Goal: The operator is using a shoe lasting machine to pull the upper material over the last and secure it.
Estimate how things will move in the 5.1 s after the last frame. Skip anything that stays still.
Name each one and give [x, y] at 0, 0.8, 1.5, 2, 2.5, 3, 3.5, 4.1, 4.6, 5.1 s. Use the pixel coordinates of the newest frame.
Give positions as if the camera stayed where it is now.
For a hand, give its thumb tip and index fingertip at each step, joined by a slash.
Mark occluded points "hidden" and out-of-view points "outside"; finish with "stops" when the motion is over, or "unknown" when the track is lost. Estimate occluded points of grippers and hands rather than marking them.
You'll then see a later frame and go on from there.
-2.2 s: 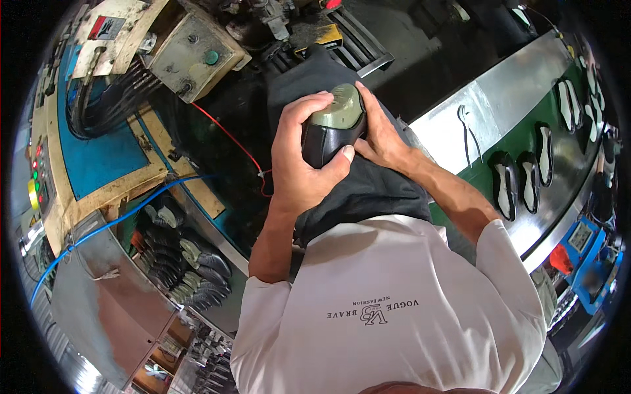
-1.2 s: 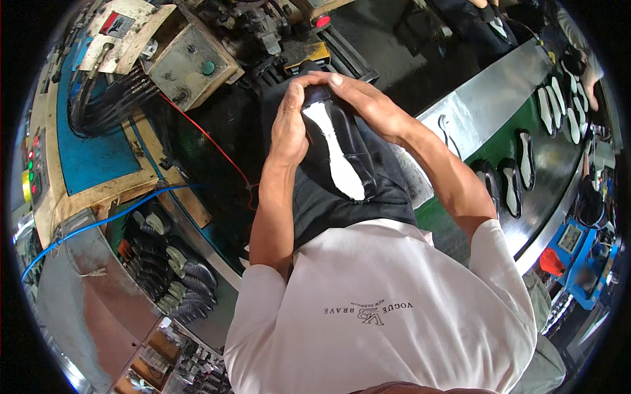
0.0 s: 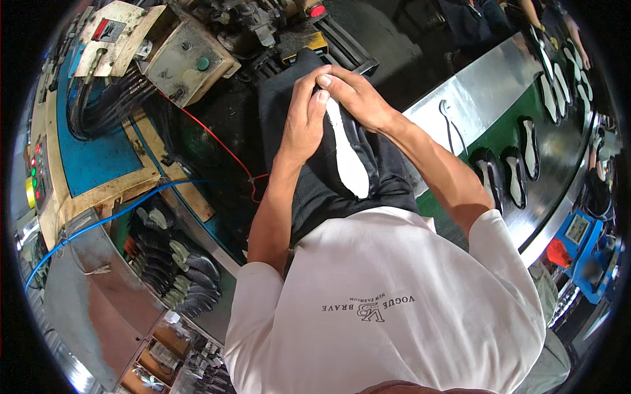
black shoe on green last with white insole: [346, 143] [350, 139] [347, 138] [346, 137] [329, 76] outside outside hidden hidden hidden
black shoe on green last with white insole: hidden hidden hidden hidden outside outside [214, 106] [225, 69] [238, 37] [194, 152]
left hand: [323, 93]/[325, 71] [329, 81]/[340, 76] [326, 83]/[333, 75] [323, 81]/[329, 73] [258, 46]/[266, 50] outside [203, 120]/[222, 99] [242, 88]/[226, 78] [272, 80]/[225, 55] [245, 160]/[210, 160]
right hand: [322, 80]/[311, 79] [337, 86]/[321, 74] [328, 104]/[320, 77] [324, 110]/[323, 74] [361, 126]/[336, 93] outside outside outside unknown

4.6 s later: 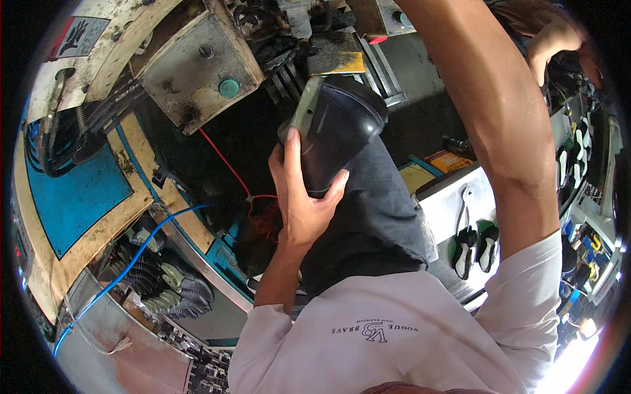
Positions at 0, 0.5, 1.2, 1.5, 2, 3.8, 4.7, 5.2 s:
black shoe on green last with white insole: [330, 130] [245, 228] [228, 325] [219, 320] [218, 327] stops
black shoe on green last with white insole: [464, 252] [464, 252] [464, 252] [464, 252] [464, 252] [375, 228] [387, 235] [390, 258]
left hand: [340, 175]/[290, 129] [279, 236]/[234, 224] [246, 324]/[228, 319] [236, 325]/[220, 318] [220, 289]/[216, 276] [388, 285]/[398, 257] [368, 296]/[396, 216] [384, 223]/[408, 206]

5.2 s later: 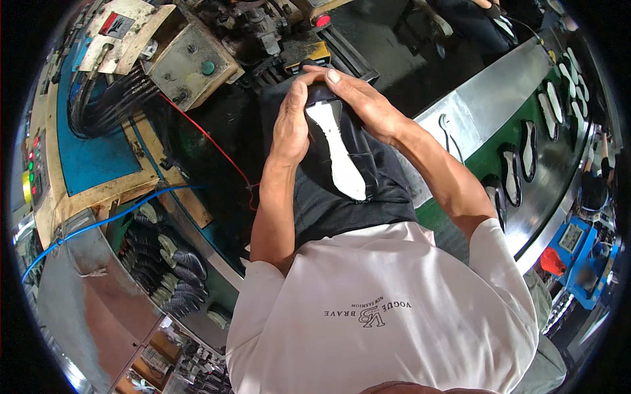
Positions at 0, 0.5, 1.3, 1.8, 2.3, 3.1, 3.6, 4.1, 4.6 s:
black shoe on green last with white insole: hidden hidden hidden hidden hidden outside [194, 18] [262, 139] [262, 137]
black shoe on green last with white insole: [339, 146] [346, 149] [354, 149] [356, 148] [352, 150] [344, 52] outside outside outside
left hand: [293, 81]/[327, 79] [317, 83]/[334, 83] [315, 79]/[340, 73] [330, 87]/[339, 84] [328, 89]/[334, 83] [210, 20]/[211, 19] [187, 23]/[191, 14] [238, 138]/[247, 134] [240, 135]/[247, 132]
right hand: [330, 73]/[305, 77] [319, 98]/[317, 85] [329, 88]/[321, 82] [336, 96]/[324, 81] [331, 108]/[323, 86] [368, 118]/[349, 79] outside [241, 12]/outside [253, 38]/[255, 22]

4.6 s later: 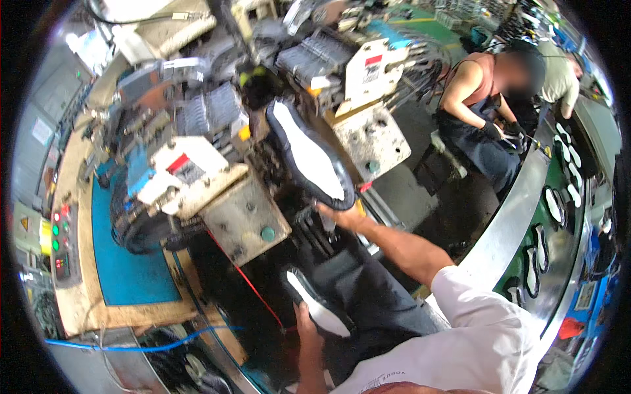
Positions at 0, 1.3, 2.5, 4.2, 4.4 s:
black shoe on green last with white insole: [317, 303] [332, 309] [286, 334] outside outside
black shoe on green last with white insole: [310, 156] [295, 130] hidden hidden hidden
left hand: [301, 303]/[301, 294] [308, 295]/[303, 285] [297, 322]/[295, 311] outside [272, 345]/[271, 336]
right hand: [317, 210]/[318, 191] [300, 175]/[291, 147] [310, 130]/[292, 120] [450, 267]/[447, 261] [503, 303]/[504, 299]

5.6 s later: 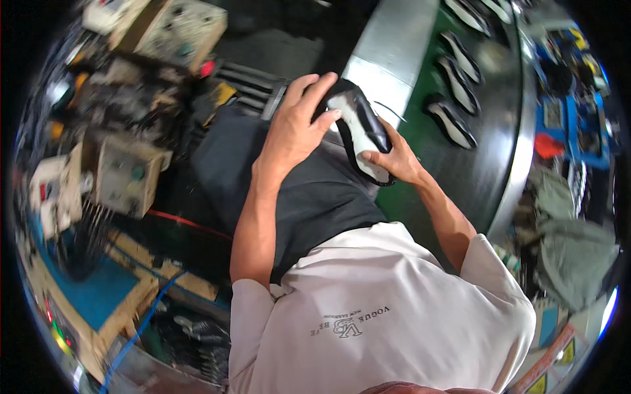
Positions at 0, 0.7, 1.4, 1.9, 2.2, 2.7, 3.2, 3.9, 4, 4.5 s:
black shoe on green last with white insole: [357, 133] [233, 192] [245, 191] [255, 194] [266, 184] [271, 181] [273, 178] [271, 181] [271, 180] [236, 163]
left hand: [327, 109]/[327, 81] [249, 203]/[210, 182] [185, 176]/[207, 144] [205, 160]/[224, 143] [212, 147]/[232, 130] [221, 142]/[232, 122] [230, 136]/[239, 124] [233, 142]/[232, 125] [232, 144]/[230, 128] [199, 152]/[205, 145]
right hand: [365, 156]/[376, 120] [260, 182]/[233, 141] [261, 193]/[251, 144] [213, 162]/[213, 153] [227, 148]/[228, 139] [230, 139]/[228, 136] [241, 143]/[232, 131] [240, 152]/[230, 135] [239, 155]/[228, 137] [286, 186]/[249, 184]

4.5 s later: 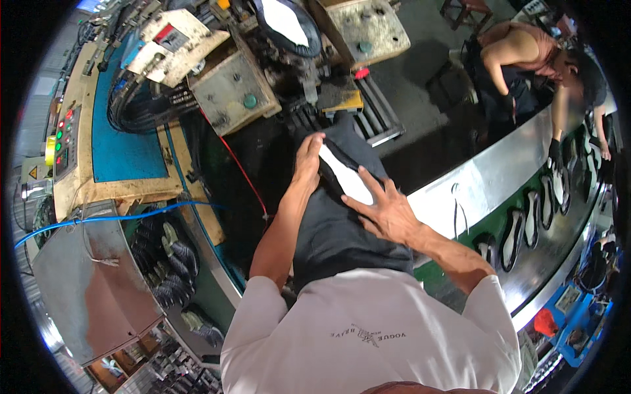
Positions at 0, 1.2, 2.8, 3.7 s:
black shoe on green last with white insole: [287, 24] [266, 176] [248, 241] [206, 317]
black shoe on green last with white insole: [347, 175] [274, 7] hidden hidden
left hand: [318, 137]/[324, 135] [235, 183]/[251, 159] [228, 242]/[227, 240] [219, 323]/[206, 311]
right hand: [367, 221]/[346, 200] [284, 45]/[263, 21] [319, 25]/[296, 16] [333, 110]/[326, 102]

